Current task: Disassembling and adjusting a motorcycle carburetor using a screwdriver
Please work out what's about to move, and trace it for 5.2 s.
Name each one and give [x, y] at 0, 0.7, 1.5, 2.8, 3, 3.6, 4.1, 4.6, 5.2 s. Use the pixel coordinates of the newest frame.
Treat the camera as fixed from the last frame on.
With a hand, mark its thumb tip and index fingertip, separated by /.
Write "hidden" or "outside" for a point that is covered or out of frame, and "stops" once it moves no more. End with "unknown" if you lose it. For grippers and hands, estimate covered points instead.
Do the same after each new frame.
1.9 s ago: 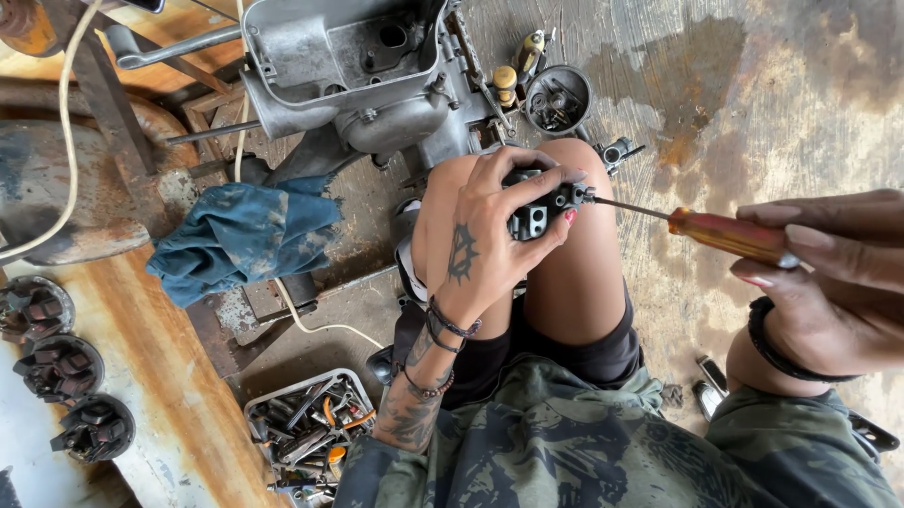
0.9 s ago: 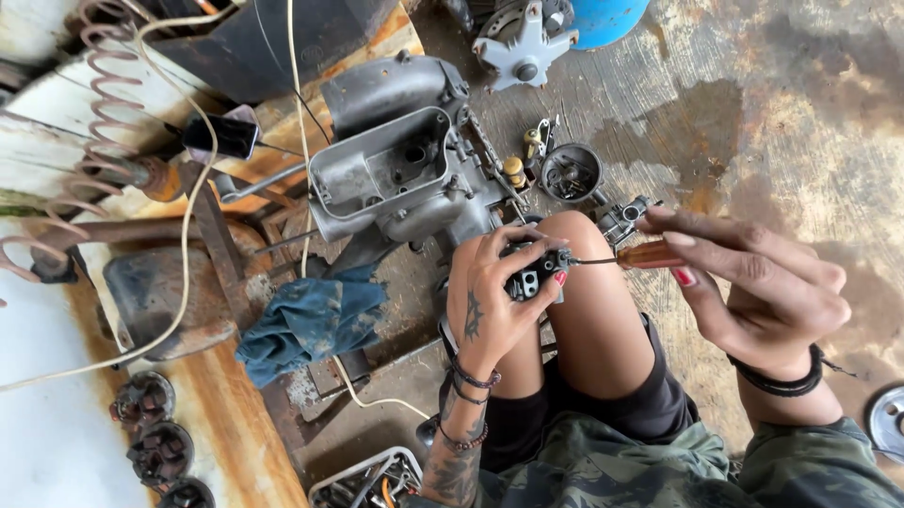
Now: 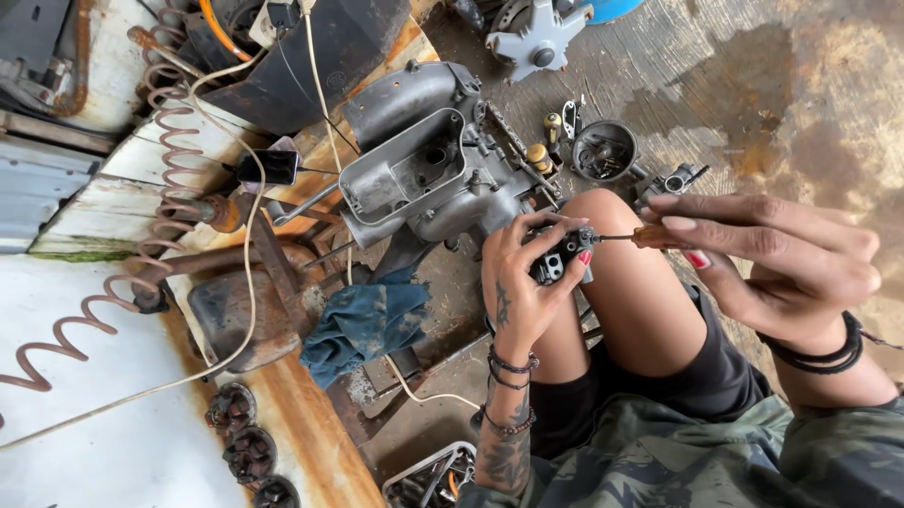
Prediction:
screwdriver with red-amber handle: [650, 237] [659, 229] [654, 234] [659, 239] [657, 242] [660, 239] [662, 239] [675, 240] [677, 243]
right hand: [691, 244]/[678, 228] [690, 244]/[707, 204] [664, 243]/[697, 219] [683, 256]/[688, 222] [677, 249]/[686, 227] [670, 255]/[692, 229] [684, 249]/[702, 226] [684, 248]/[709, 219] [698, 253]/[721, 208]

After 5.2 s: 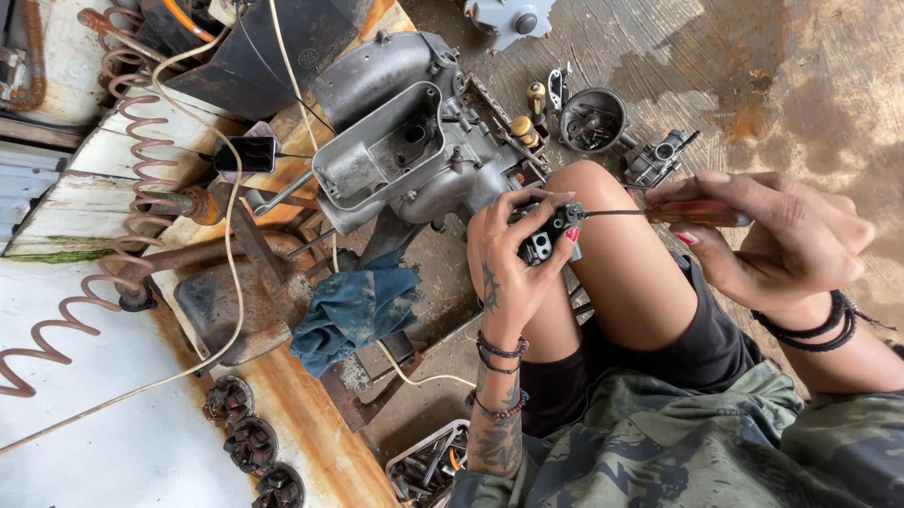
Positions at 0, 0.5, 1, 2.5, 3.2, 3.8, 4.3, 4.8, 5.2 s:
grey metal carburetor body: [545, 233] [546, 233] [548, 233] [552, 233] [521, 220] [493, 223] stops
screwdriver with red-amber handle: [664, 212] [656, 211] [661, 211] [674, 217] [635, 191] [545, 215] [543, 220] stops
left hand: [574, 226]/[572, 196] [574, 227]/[571, 197] [577, 227]/[575, 197] [579, 226]/[584, 200] [544, 216]/[539, 184] [494, 209]/[492, 187] [486, 214]/[485, 190] [488, 218]/[479, 206] [494, 215]/[487, 196]
right hand: [687, 221]/[709, 172] [680, 226]/[689, 182] [684, 221]/[725, 198] [679, 228]/[733, 204] [587, 243]/[594, 179] [509, 260]/[513, 195] [506, 264]/[509, 195] [501, 264]/[486, 178] [502, 263]/[484, 186]

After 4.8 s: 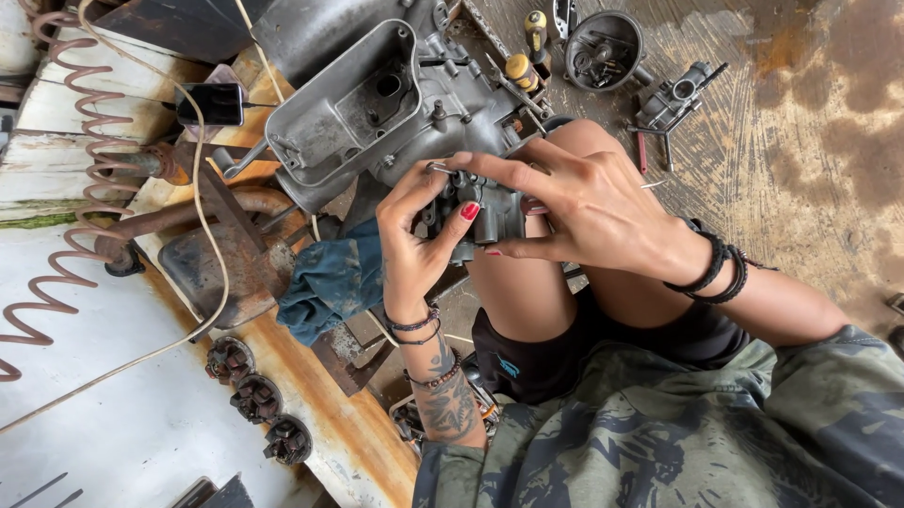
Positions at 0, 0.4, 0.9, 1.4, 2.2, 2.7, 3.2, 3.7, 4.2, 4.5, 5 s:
grey metal carburetor body: [479, 210] [481, 208] [489, 207] [494, 212] [494, 214] [496, 215] [498, 225] [499, 234] [499, 235] [500, 234] [501, 226]
screwdriver with red-amber handle: [535, 206] [535, 204] [550, 206] [616, 118] [464, 114] [434, 119] [428, 153] [423, 163] [403, 159] [413, 156] [406, 138]
left hand: [472, 198]/[462, 182] [478, 194]/[471, 170] [493, 196]/[490, 171] [492, 206]/[494, 174] [492, 209]/[496, 181] [494, 207]/[474, 199] [490, 206]/[479, 200] [489, 206]/[476, 182] [488, 211]/[472, 192] [490, 208]/[472, 200] [491, 206]/[474, 208]
right hand: [488, 249]/[468, 151] [489, 248]/[466, 160] [503, 251]/[480, 161] [614, 112]/[588, 97] [425, 115]/[438, 81] [385, 131]/[383, 95] [359, 171]/[361, 125] [344, 191]/[352, 160] [311, 176]/[362, 138] [322, 156]/[357, 147] [336, 153]/[334, 134]

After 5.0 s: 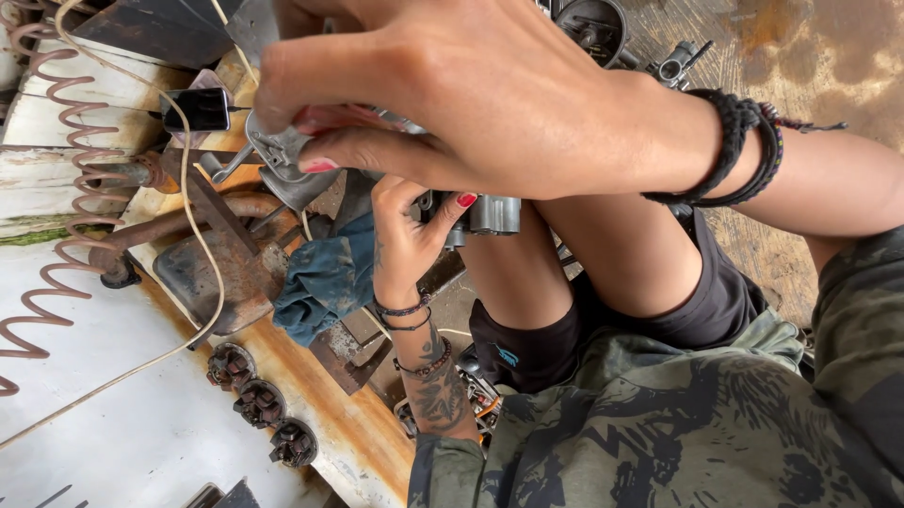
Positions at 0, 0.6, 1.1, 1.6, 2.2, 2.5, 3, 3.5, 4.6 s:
grey metal carburetor body: [482, 213] [483, 199] [482, 196] [482, 196] [479, 196] [477, 194] [474, 208] [478, 197] [497, 175]
screwdriver with red-amber handle: [360, 120] [335, 90] [359, 99] [391, 135] [401, 136] [390, 138] [442, 154] [510, 148] [545, 109]
left hand: [469, 193]/[454, 196] [473, 189]/[462, 166] [473, 186]/[464, 171] [477, 187]/[462, 180] [477, 184]/[474, 155] [477, 184]/[471, 160] [495, 204]/[494, 170] [507, 191]/[492, 160] [525, 171]/[510, 135]
right hand: [289, 138]/[284, 118] [285, 108]/[268, 86] [319, 131]/[307, 109] [337, 107]/[310, 91] [353, 143]/[343, 103] [346, 123]/[311, 97] [428, 160]/[420, 120] [541, 159]/[517, 74] [583, 91]/[579, 17]

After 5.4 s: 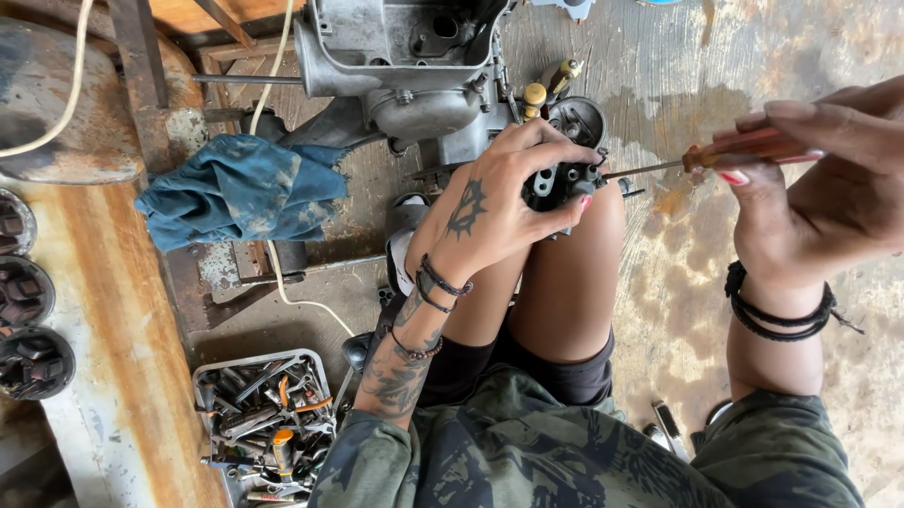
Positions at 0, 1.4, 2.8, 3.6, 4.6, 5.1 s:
screwdriver with red-amber handle: [710, 157] [735, 148] [719, 138] [695, 159] [716, 151] [708, 147]
right hand: [742, 165]/[797, 109] [801, 131]/[799, 106] [773, 123]/[798, 84] [771, 162]/[777, 132] [741, 118]/[819, 99] [770, 135]/[777, 96]

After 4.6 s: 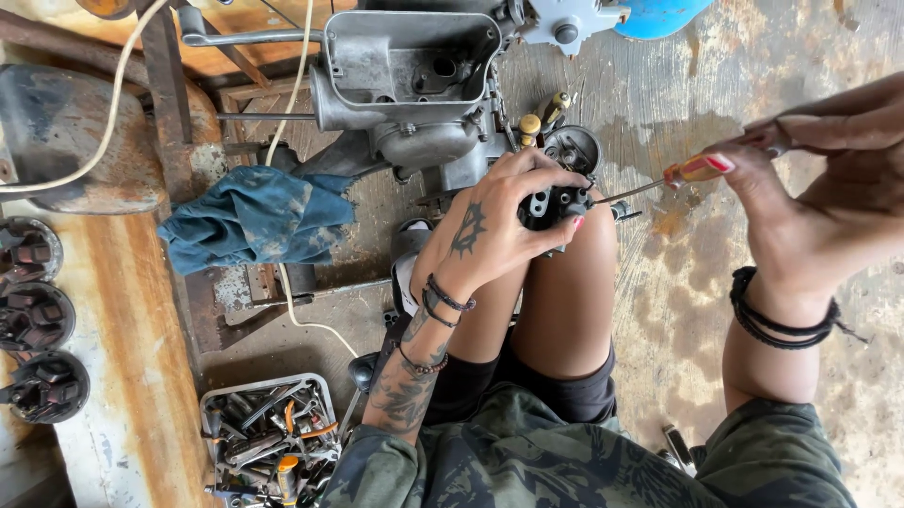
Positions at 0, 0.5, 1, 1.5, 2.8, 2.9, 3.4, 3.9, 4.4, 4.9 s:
screwdriver with red-amber handle: [689, 171] [677, 167] [677, 146] [679, 155] [675, 160] [666, 153] [664, 157] [675, 150] stops
right hand: [709, 141]/[776, 123] [729, 155]/[734, 121] [719, 118]/[742, 84] [732, 141]/[742, 99] [689, 155]/[746, 113] [709, 153]/[730, 100] [694, 156]/[727, 108] [690, 155]/[775, 103] [714, 157]/[743, 113] [703, 146]/[742, 114]

